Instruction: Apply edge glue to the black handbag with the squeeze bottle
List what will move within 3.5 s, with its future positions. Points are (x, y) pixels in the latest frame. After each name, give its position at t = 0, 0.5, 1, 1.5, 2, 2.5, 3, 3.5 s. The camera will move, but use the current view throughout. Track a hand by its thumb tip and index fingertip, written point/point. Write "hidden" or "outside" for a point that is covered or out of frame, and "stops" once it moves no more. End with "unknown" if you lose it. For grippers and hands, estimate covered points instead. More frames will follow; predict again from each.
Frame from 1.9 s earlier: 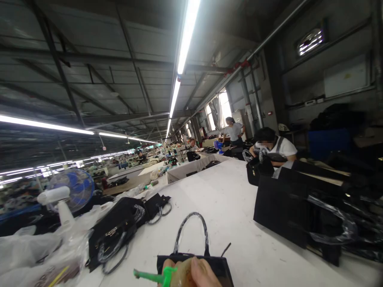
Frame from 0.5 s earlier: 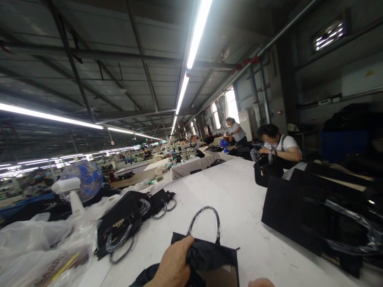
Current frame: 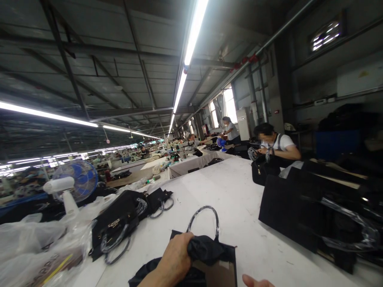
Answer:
black handbag with loose lining: (205, 263) outside outside outside outside outside stops
left hand: (188, 256)/(194, 252) (191, 249)/(198, 249) (182, 246)/(190, 248) outside outside/(217, 286) outside/(218, 286) stops

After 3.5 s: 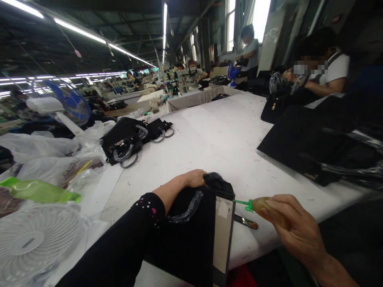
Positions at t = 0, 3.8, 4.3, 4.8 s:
black handbag with loose lining: (191, 231) (191, 234) (204, 197) (189, 231)
glue squeeze bottle with green nozzle: (268, 210) (273, 273) hidden hidden
right hand: (264, 210)/(262, 205) (276, 272)/(273, 270) unknown

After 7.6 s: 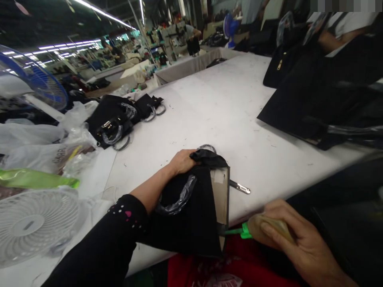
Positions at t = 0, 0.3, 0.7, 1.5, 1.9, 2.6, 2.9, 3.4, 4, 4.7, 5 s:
black handbag with loose lining: (189, 207) (187, 207) (187, 194) (193, 169) (191, 172) (186, 183) (186, 186) (184, 192) (185, 197) (187, 196) (189, 194)
glue squeeze bottle with green nozzle: (266, 230) (267, 227) (269, 219) (255, 174) (255, 180) (253, 184) (253, 184) (253, 176) (255, 187) (256, 193) (259, 194)
left hand: (200, 163)/(201, 158) (199, 163)/(200, 160) (193, 148)/(190, 149) (179, 156)/(188, 155) (176, 163)/(189, 158) (170, 174)/(182, 167) (170, 178)/(181, 172) (166, 188)/(177, 178) (165, 197)/(175, 185) (161, 194)/(177, 184) (164, 195)/(183, 186)
right hand: (266, 225)/(263, 227) (269, 225)/(265, 226) (270, 214)/(268, 214) (254, 172)/(253, 172) (253, 175)/(252, 176) (251, 179)/(250, 181) (251, 178)/(249, 179) (253, 174)/(252, 175) (252, 184)/(251, 184) (257, 187)/(257, 190) (255, 187)/(256, 191)

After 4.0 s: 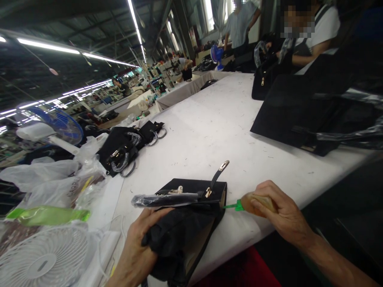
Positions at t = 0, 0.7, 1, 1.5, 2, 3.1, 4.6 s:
black handbag with loose lining: (187, 222) (188, 221) (189, 219) (188, 220) (192, 220) (190, 220) (197, 221)
glue squeeze bottle with green nozzle: (255, 204) (256, 211) (260, 211) (254, 213) (255, 224) (258, 220) (260, 237)
left hand: (167, 224)/(176, 211) (163, 222)/(178, 209) (165, 223)/(184, 210) (165, 224)/(183, 211) (166, 227)/(187, 214) (167, 223)/(186, 212) (171, 232)/(189, 221)
right hand: (252, 201)/(251, 201) (256, 205)/(256, 208) (255, 205)/(256, 209) (254, 206)/(254, 209) (255, 222)/(253, 223) (257, 217)/(256, 219) (261, 233)/(260, 234)

